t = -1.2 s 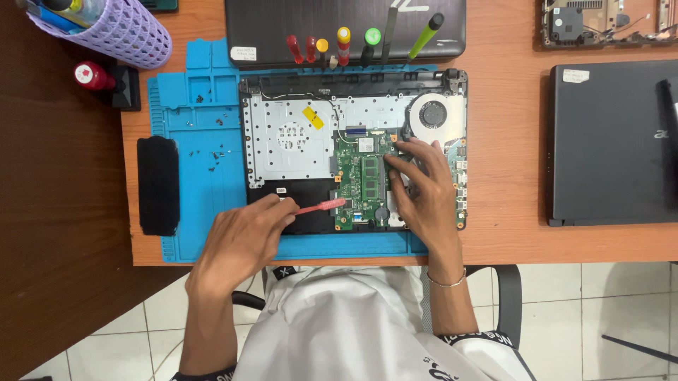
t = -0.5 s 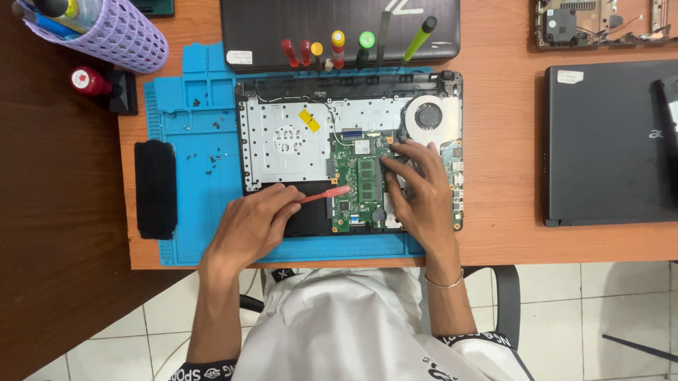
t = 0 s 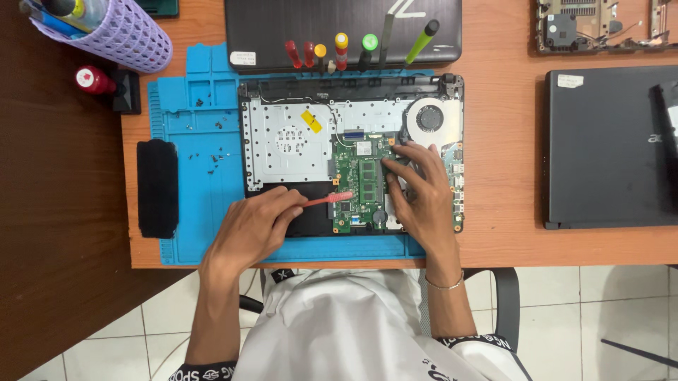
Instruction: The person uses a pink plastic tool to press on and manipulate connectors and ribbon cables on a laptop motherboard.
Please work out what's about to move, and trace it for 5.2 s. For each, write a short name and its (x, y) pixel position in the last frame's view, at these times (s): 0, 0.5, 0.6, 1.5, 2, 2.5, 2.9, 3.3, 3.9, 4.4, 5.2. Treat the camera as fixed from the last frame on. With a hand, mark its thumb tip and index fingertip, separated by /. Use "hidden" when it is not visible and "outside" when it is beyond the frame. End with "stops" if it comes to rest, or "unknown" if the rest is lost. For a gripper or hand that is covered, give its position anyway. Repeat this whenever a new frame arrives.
pink plastic toothbrush: (324, 200) (313, 191) (312, 189) (313, 159) (316, 154) (326, 156) (330, 154) (330, 145) (325, 140) (330, 141) (333, 138)
left hand: (298, 208)/(301, 204) (285, 203)/(287, 197) (285, 202)/(286, 195) (286, 178)/(285, 176) (291, 171)/(289, 168) (303, 171)/(299, 171) (305, 169)/(302, 169) (301, 157)/(302, 153) (296, 143)/(297, 141) (303, 142)/(303, 140) (303, 142)/(303, 139)

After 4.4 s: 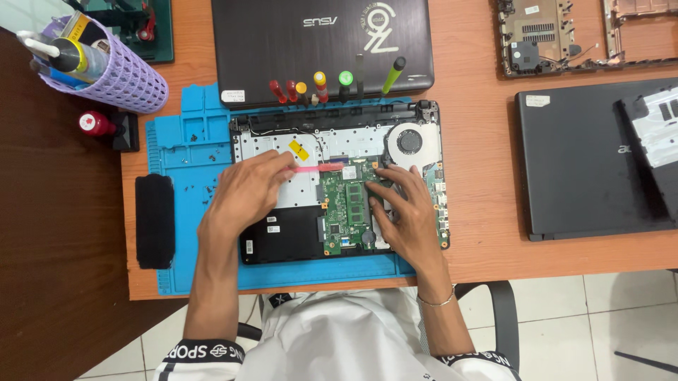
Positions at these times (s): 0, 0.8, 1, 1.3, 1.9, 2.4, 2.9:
pink plastic toothbrush: (316, 168) (318, 166) (329, 166) (314, 165) (337, 162) (337, 164) (355, 167)
left hand: (291, 171)/(291, 170) (291, 171)/(291, 168) (301, 171)/(301, 169) (289, 170)/(290, 167) (314, 168)/(313, 165) (314, 168)/(314, 165) (329, 173)/(329, 168)
right hand: (373, 201)/(370, 185) (374, 201)/(370, 186) (374, 200)/(370, 184) (374, 201)/(369, 185) (375, 201)/(371, 186) (379, 201)/(376, 186) (395, 200)/(393, 182)

